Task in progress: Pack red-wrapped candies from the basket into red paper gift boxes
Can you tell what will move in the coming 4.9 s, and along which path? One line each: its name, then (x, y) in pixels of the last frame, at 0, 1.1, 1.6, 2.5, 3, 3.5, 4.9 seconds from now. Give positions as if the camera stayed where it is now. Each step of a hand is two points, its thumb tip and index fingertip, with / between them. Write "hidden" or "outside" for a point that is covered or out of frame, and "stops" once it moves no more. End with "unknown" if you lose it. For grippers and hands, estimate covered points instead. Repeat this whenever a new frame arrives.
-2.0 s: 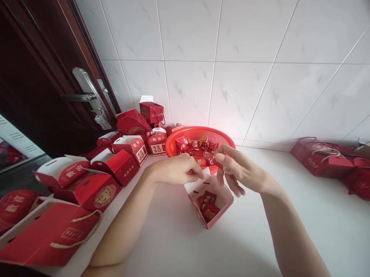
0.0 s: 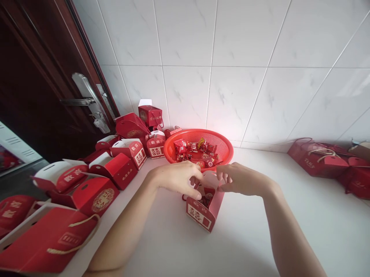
red gift box with red cord handle: (205, 205) (205, 205) (205, 206) (211, 199) (213, 200) (213, 200) (228, 199)
left hand: (199, 199)/(203, 194) (197, 208)/(202, 207) (201, 210)/(200, 209) (206, 199)/(195, 196) (207, 198)/(197, 196) (207, 198)/(196, 193) (229, 199)/(231, 184)
right hand: (220, 189)/(222, 185) (216, 186)/(220, 178) (213, 185)/(219, 183) (219, 178)/(214, 179) (215, 187)/(218, 185) (220, 189)/(220, 188) (236, 188)/(236, 185)

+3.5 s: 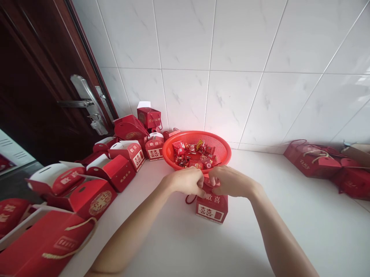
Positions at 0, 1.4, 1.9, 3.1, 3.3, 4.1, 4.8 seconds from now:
red gift box with red cord handle: (212, 202) (229, 201) (231, 200) (234, 198) (237, 197) (234, 196) (245, 202)
left hand: (206, 199)/(195, 195) (228, 200)/(229, 185) (227, 196)/(233, 186) (234, 198)/(228, 181) unknown
right hand: (219, 190)/(219, 189) (234, 190)/(234, 186) (232, 191)/(230, 184) (238, 210)/(232, 191) (244, 209)/(233, 187) (232, 217)/(226, 171) (231, 198)/(238, 179)

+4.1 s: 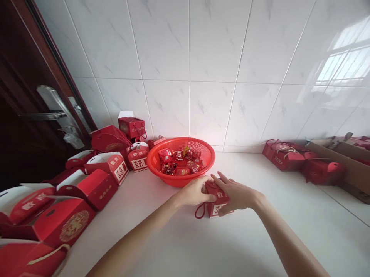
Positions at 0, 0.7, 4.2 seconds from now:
red gift box with red cord handle: (216, 198) (224, 198) (292, 170)
red gift box with beige rope handle: (28, 259) (28, 259) (175, 220)
left hand: (217, 200)/(217, 186) (223, 197)/(222, 184) (150, 225)/(165, 200)
right hand: (218, 218)/(211, 174) (216, 200)/(222, 181) (205, 241)/(204, 239)

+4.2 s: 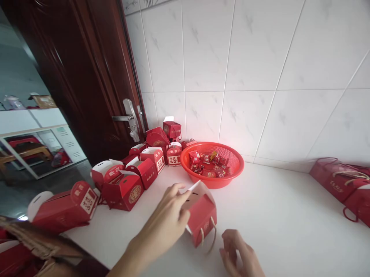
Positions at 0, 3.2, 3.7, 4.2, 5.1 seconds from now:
red gift box with beige rope handle: (199, 213) (214, 210) (214, 210) (212, 207) (209, 205)
left hand: (181, 207)/(193, 192) (214, 200)/(216, 202) (213, 199)/(215, 203) (212, 201)/(210, 200) (197, 192)/(203, 195)

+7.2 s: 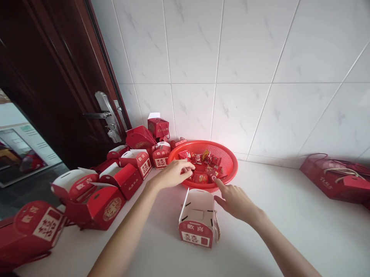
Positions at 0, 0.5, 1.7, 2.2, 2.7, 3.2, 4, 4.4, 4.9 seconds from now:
red plastic basket of candies: (203, 165) (204, 164) (204, 157) (203, 156) (203, 156) (204, 157) stops
bunch of small red-wrapped candies: hidden (194, 176) (198, 169) (198, 169) (198, 169) (199, 171) (202, 169) (203, 167) (195, 159)
left hand: (192, 170)/(195, 171) (196, 183)/(195, 172) (197, 169)/(199, 165) (197, 168)/(200, 166) (198, 169)/(201, 168) (200, 173)/(201, 173) (204, 178)/(203, 167) (206, 177)/(205, 165) (197, 162)/(197, 155)
right hand: (218, 197)/(213, 181) (218, 204)/(212, 192) (223, 194)/(216, 182) (217, 189)/(214, 174) (217, 190)/(216, 171) (216, 190)/(216, 172) (213, 189)/(217, 174) (214, 191)/(215, 173) (215, 191)/(214, 174)

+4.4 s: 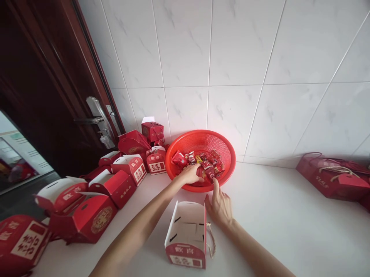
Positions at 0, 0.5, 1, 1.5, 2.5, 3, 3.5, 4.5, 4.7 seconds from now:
red plastic basket of candies: (201, 160) (200, 160) (199, 158) (201, 159) (200, 159) (199, 160) (199, 164) (199, 167) (200, 170)
bunch of small red-wrapped candies: (199, 171) (191, 162) (192, 165) (194, 167) (198, 167) (196, 161) (200, 161) (210, 161) (210, 158)
left hand: (202, 181)/(202, 168) (193, 166)/(193, 159) (193, 171)/(195, 161) (193, 170)/(196, 166) (201, 172)/(201, 165) (195, 165)/(197, 161) (198, 162)/(203, 159) (212, 167)/(212, 160) (213, 165)/(211, 156)
right hand: (210, 195)/(212, 177) (212, 195)/(210, 178) (212, 197)/(208, 178) (212, 197)/(208, 178) (213, 197)/(210, 179) (210, 193)/(210, 178) (212, 194)/(208, 179) (212, 195)/(207, 185) (218, 192)/(211, 190)

